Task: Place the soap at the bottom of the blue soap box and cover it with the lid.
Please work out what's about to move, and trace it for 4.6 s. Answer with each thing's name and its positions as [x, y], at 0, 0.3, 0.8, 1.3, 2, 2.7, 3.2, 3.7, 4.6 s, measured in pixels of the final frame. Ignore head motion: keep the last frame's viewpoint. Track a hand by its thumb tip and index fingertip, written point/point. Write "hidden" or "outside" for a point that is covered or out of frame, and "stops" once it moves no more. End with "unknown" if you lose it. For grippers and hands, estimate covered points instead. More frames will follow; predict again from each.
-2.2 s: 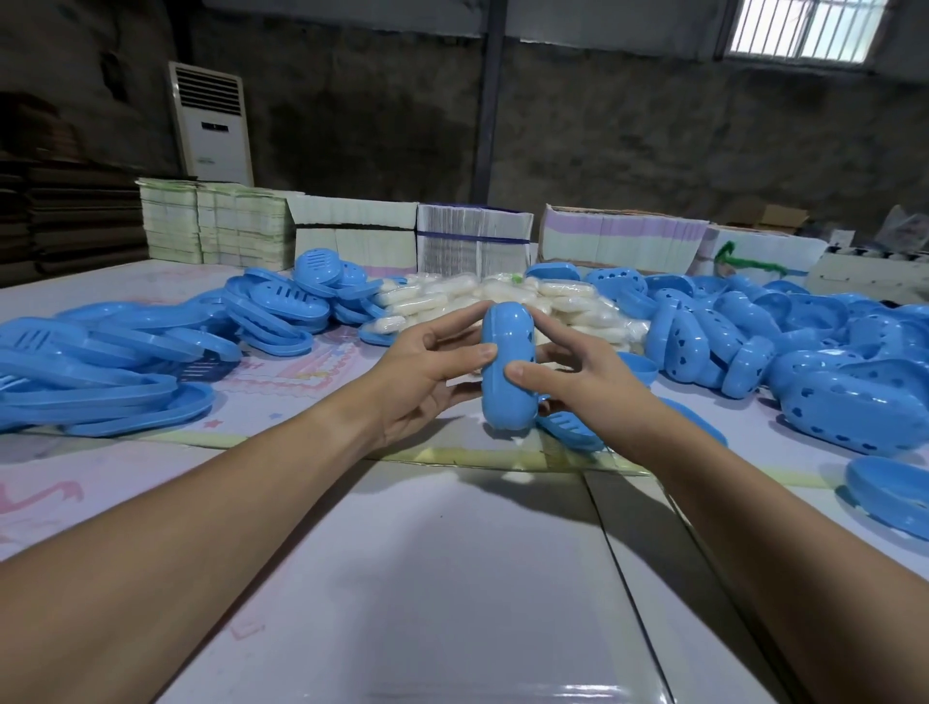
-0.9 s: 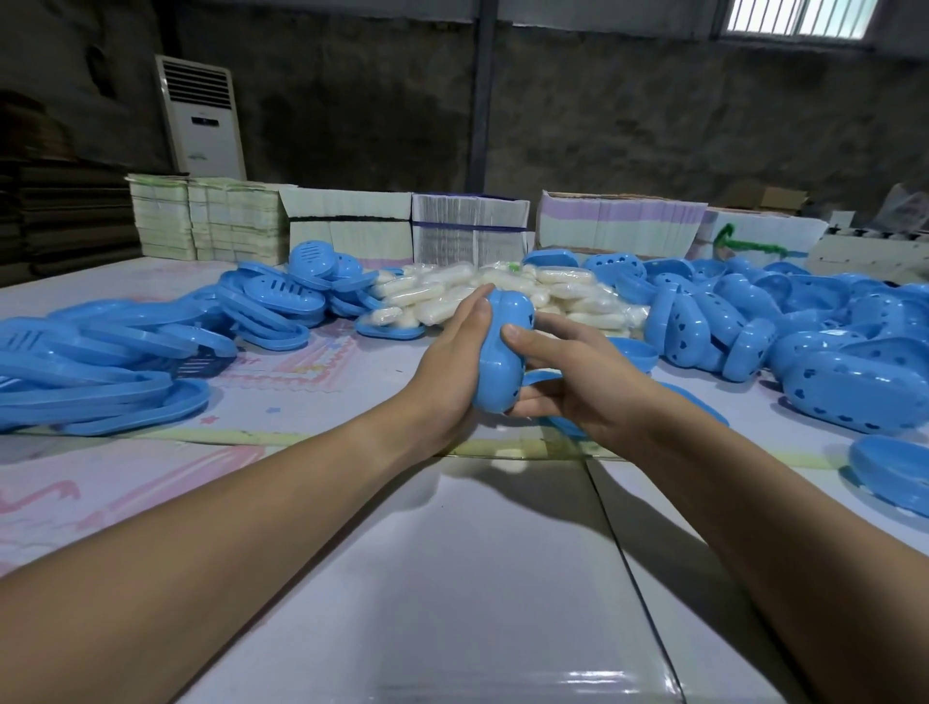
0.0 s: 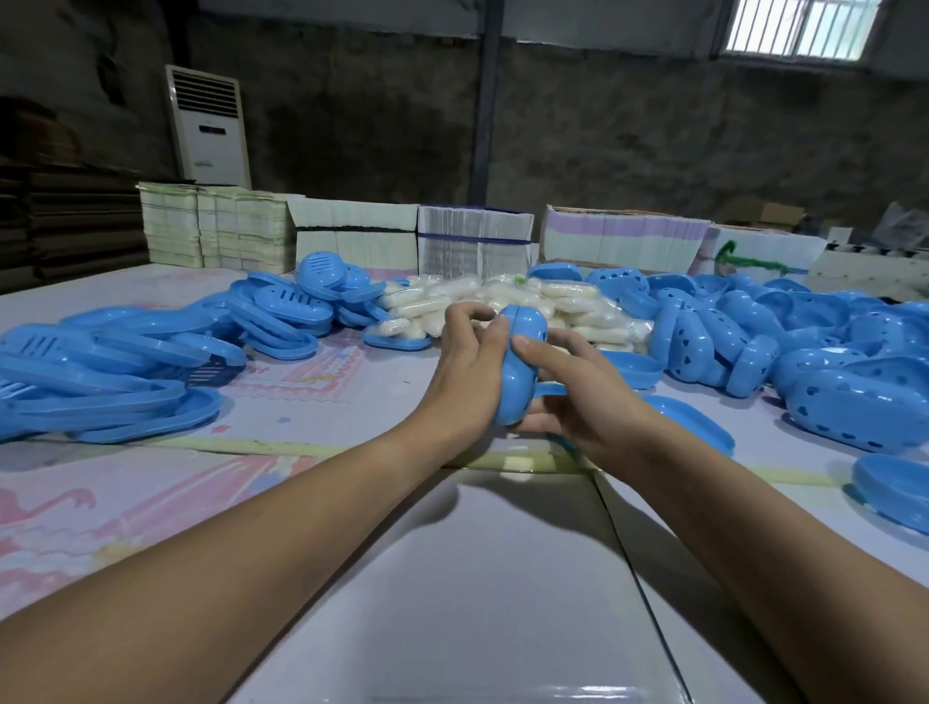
closed blue soap box: [518, 363] [533, 356] [536, 356] [529, 353] [516, 390] [518, 391] [521, 390] [518, 394] [520, 382]
left hand: [500, 313]/[502, 313] [518, 335]/[535, 311] [523, 343]/[536, 307] [518, 356]/[526, 296] [503, 369]/[510, 333] [520, 374]/[519, 334] [532, 371]/[543, 323] [532, 418]/[533, 395] [522, 421]/[526, 369]
right hand: [512, 344]/[514, 339] [533, 335]/[532, 336] [536, 334]/[533, 337] [527, 341]/[532, 320] [506, 400]/[517, 338] [509, 402]/[524, 342] [502, 400]/[531, 342] [534, 355]/[526, 336] [519, 368]/[517, 348]

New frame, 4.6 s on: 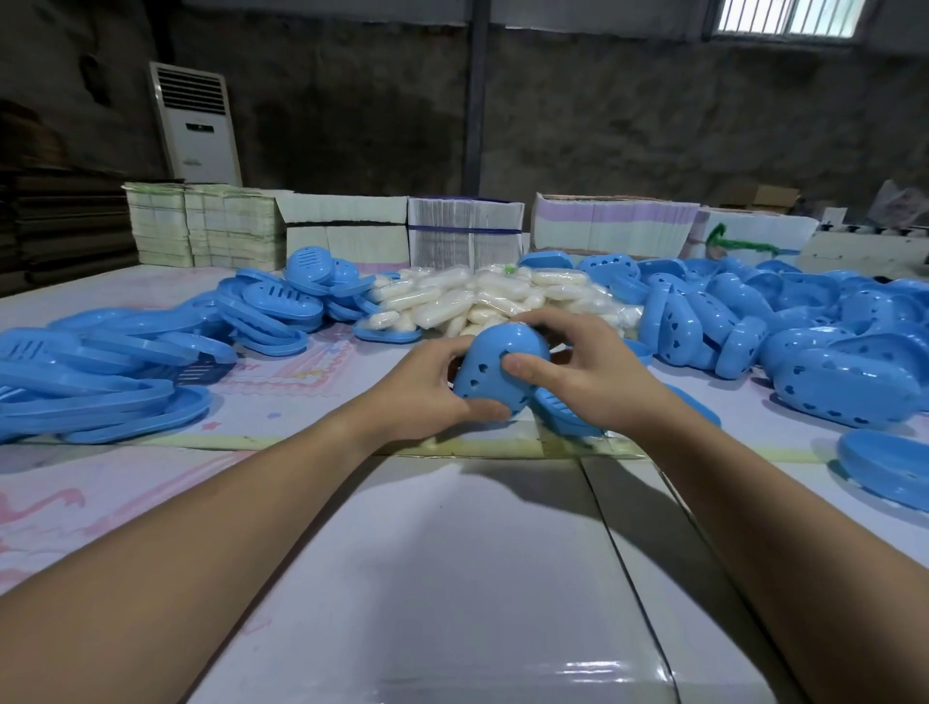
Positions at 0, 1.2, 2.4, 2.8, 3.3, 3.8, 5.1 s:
closed blue soap box: [501, 369] [597, 328] hidden outside hidden hidden hidden
left hand: [509, 408]/[511, 357] [530, 431]/[526, 396] [477, 431]/[477, 417] [490, 420]/[501, 424] [411, 369]/[415, 371] [248, 364]/[243, 347] [411, 348]/[425, 309]
right hand: [502, 355]/[500, 336] [564, 334]/[610, 289] outside [622, 346]/[610, 343] [465, 392]/[451, 381] [443, 412]/[427, 410] [501, 382]/[492, 354]

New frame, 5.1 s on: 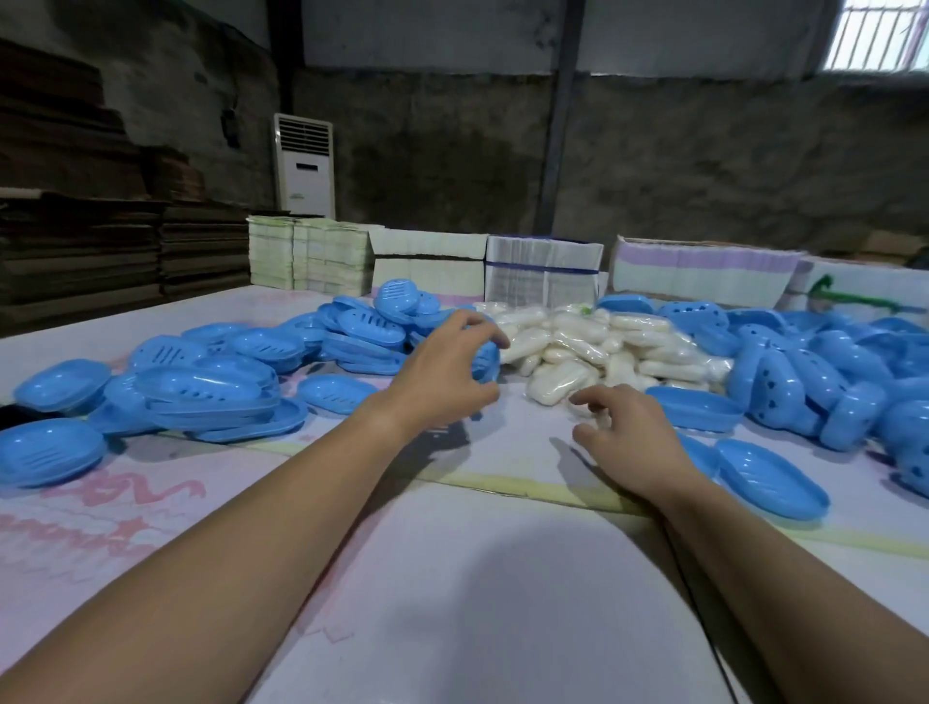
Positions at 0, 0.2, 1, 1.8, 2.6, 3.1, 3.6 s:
blue slotted soap box base: [483, 363] [544, 433] [538, 432] [537, 442] [573, 452] stops
wrapped white soap bar: hidden [597, 396] [594, 409] [552, 422] [579, 434] stops
blue perforated soap box lid: [694, 408] [694, 408] [694, 408] [694, 408] [676, 396] [619, 350] [566, 422]
left hand: [490, 385]/[506, 348] [548, 462]/[567, 442] [523, 453]/[542, 414] [528, 450]/[530, 398] [550, 461]/[558, 422] [549, 464]/[552, 404] [555, 466]/[546, 388]
right hand: [577, 427]/[568, 398] [605, 429]/[607, 403] [579, 411]/[589, 402] [545, 436]/[542, 413] [646, 431]/[626, 413] [612, 350]/[637, 306] [573, 397]/[568, 393]

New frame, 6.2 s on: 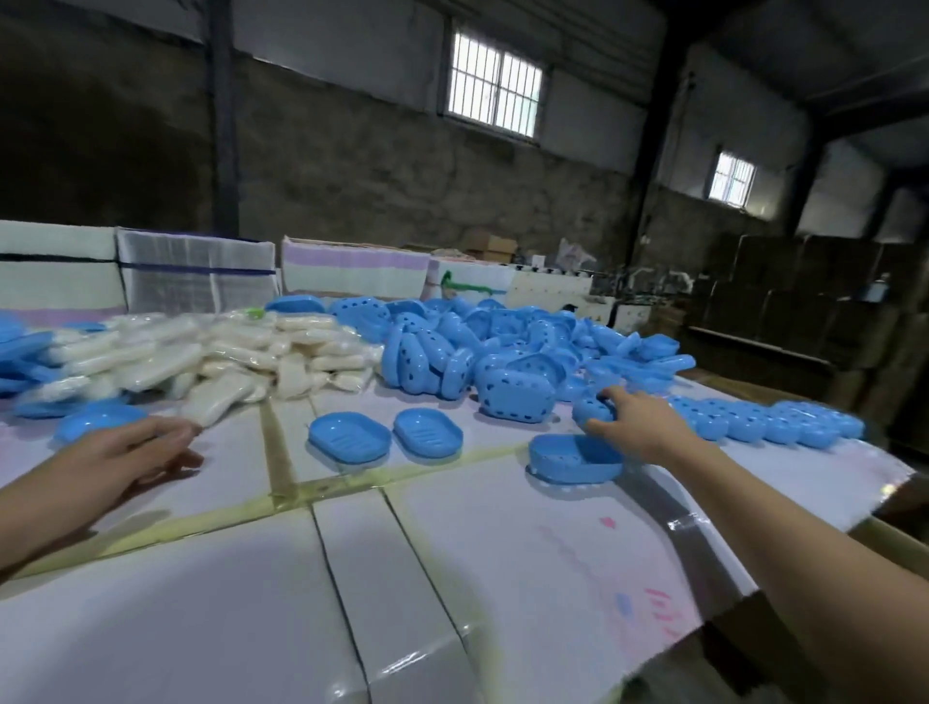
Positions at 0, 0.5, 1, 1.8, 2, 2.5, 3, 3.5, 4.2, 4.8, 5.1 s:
blue slotted soap box base: [592, 424] [621, 427] [652, 431] hidden hidden hidden hidden hidden hidden hidden hidden
blue perforated soap box lid: [594, 411] [623, 413] [654, 416] hidden hidden hidden hidden hidden hidden hidden hidden
blue slotted soap box base: outside outside outside outside outside [36, 475] [96, 471] [94, 468] [118, 483] [183, 482] [182, 478]
wrapped white soap bar: [215, 398] [215, 398] [215, 398] [215, 398] [215, 398] [215, 398] [215, 398] [180, 393] [99, 462] [93, 470] [93, 470]
blue perforated soap box lid: [573, 459] [583, 414] [576, 419] stops
right hand: [584, 420]/[600, 397] [638, 427]/[638, 411] [495, 366]/[489, 359] [155, 482]/[135, 483] [153, 481]/[134, 483] [203, 458]/[183, 454] [220, 422]/[220, 400] [190, 403]/[195, 396] [178, 463]/[151, 442] [323, 369]/[327, 351] [393, 391]/[398, 365]

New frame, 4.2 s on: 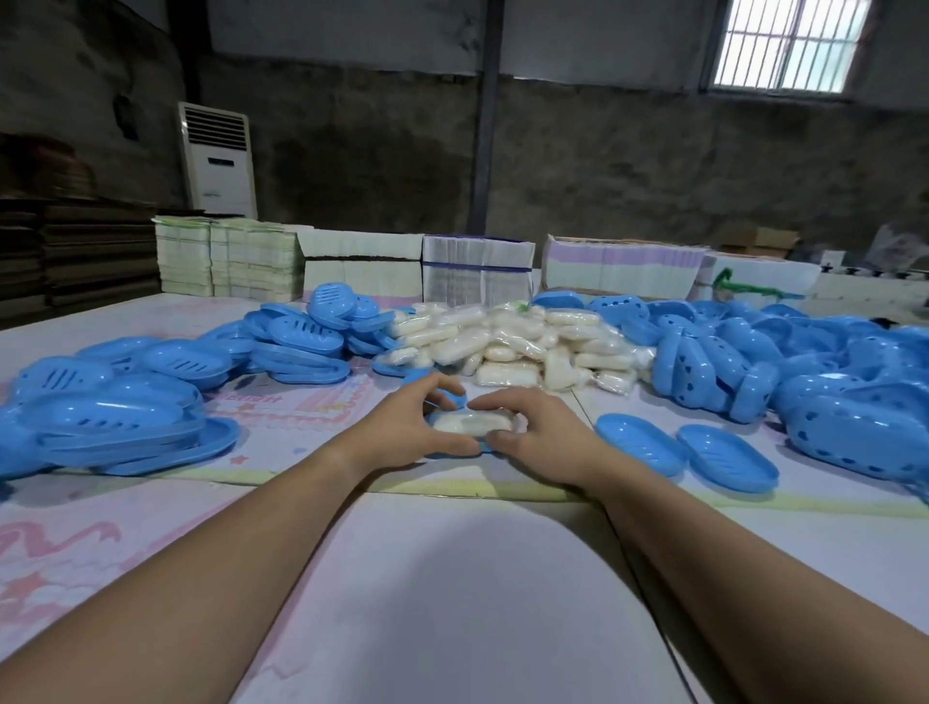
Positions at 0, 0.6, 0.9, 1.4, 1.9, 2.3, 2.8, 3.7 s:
blue slotted soap box base: [467, 441] [517, 454] [517, 450] [520, 451] [521, 454] [515, 462] [510, 457] [509, 424]
wrapped white soap bar: [473, 422] [526, 434] [526, 434] [526, 434] [526, 434] [526, 434] [526, 434] hidden
blue perforated soap box lid: hidden hidden hidden [666, 427] [526, 404] [525, 433] [524, 415] [519, 412]
left hand: [479, 445]/[467, 394] [513, 456]/[500, 393] [507, 464]/[506, 403] [510, 464]/[508, 406] [512, 471]/[508, 399] [506, 468]/[494, 394] [488, 466]/[495, 387] [510, 419]/[512, 377]
right hand: [486, 432]/[468, 410] [606, 367]/[607, 349] [671, 402]/[675, 374] [632, 384]/[618, 379] [538, 371]/[525, 368] [517, 448]/[507, 395] [517, 438]/[507, 378] [514, 426]/[510, 367]

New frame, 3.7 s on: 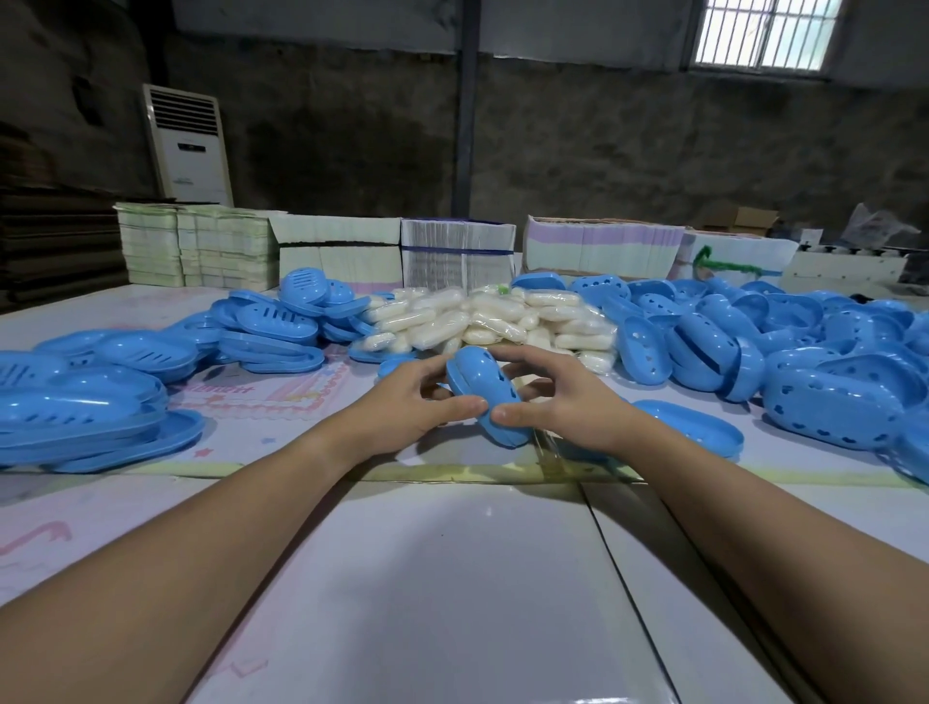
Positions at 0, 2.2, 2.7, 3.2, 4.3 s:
blue slotted soap box base: [480, 405] hidden hidden outside hidden
blue perforated soap box lid: [489, 392] hidden hidden outside hidden
blue slotted soap box base: [395, 366] [395, 366] [395, 366] [395, 366] [431, 383]
blue perforated soap box lid: [832, 408] [832, 408] [832, 408] [728, 390] [662, 387]

